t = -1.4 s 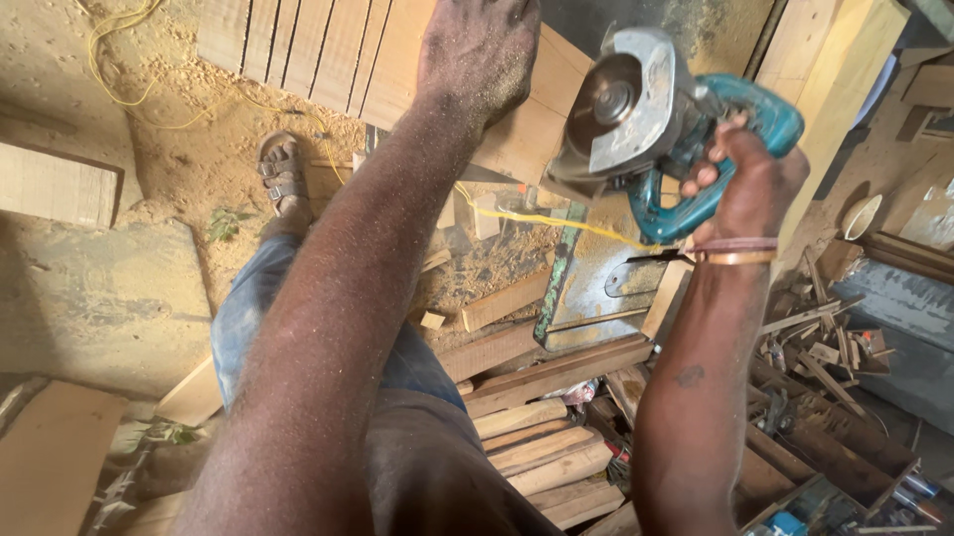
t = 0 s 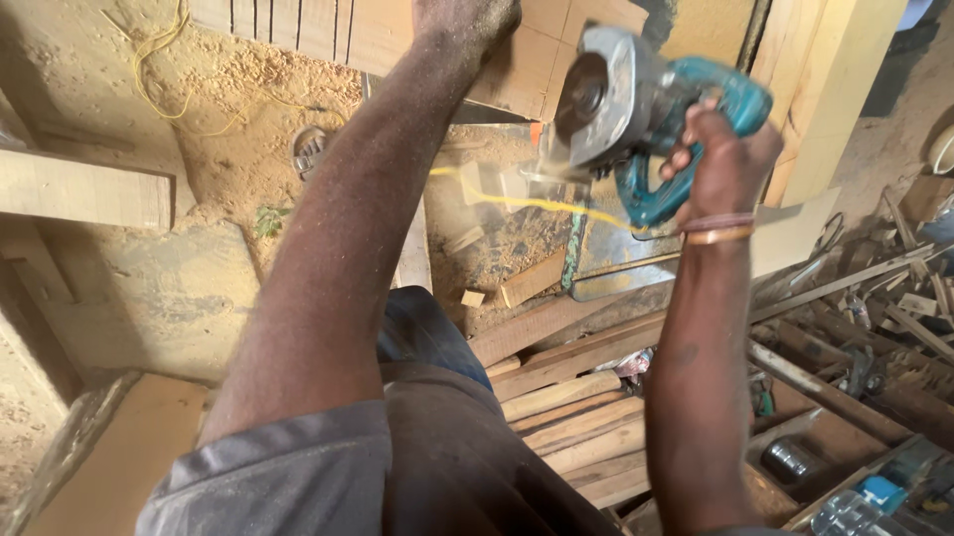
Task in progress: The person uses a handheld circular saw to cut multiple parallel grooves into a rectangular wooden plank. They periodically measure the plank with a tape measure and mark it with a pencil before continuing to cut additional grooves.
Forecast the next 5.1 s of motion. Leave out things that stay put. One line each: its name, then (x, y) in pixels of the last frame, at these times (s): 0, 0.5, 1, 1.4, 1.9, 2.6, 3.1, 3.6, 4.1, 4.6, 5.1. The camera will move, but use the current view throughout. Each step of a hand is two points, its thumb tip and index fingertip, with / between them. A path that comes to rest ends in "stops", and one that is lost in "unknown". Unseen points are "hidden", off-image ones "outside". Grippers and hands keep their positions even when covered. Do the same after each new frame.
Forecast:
teal handheld circular saw: (656, 116) (674, 3) (638, 187) (629, 161) (684, 6) (646, 176) (685, 71) outside (686, 191) (675, 167) (695, 172)
rectangular grooved wooden plank: hidden (403, 28) (390, 7) (373, 1) (372, 5) outside outside (371, 12) (429, 2) (468, 48) outside
right hand: (695, 110)/(702, 107) outside (674, 182)/(683, 170) (669, 157)/(680, 154) outside (676, 174)/(685, 164) (729, 55)/(732, 58) outside (699, 243)/(694, 235) (687, 226)/(667, 231) (698, 229)/(681, 230)

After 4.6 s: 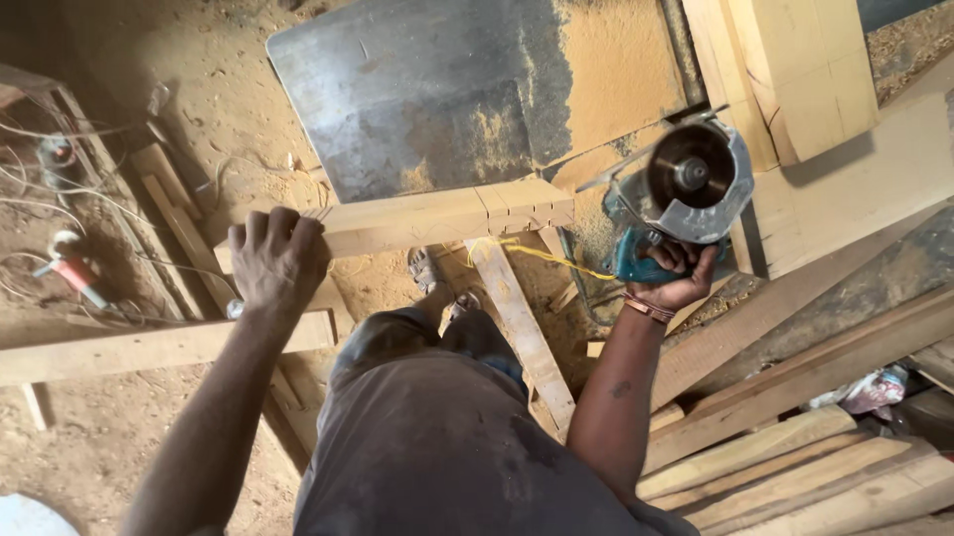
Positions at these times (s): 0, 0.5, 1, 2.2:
teal handheld circular saw: (674, 197) (690, 196) (708, 232) (659, 120)
rectangular grooved wooden plank: (402, 220) (393, 188) (418, 152) (405, 142)
left hand: (308, 235)/(310, 234) (328, 233)/(291, 201) (309, 201)/(304, 209) (321, 206)/(335, 210)
right hand: (720, 249)/(700, 261) (728, 249)/(708, 256) (749, 290)/(729, 282) (702, 139)/(682, 153)

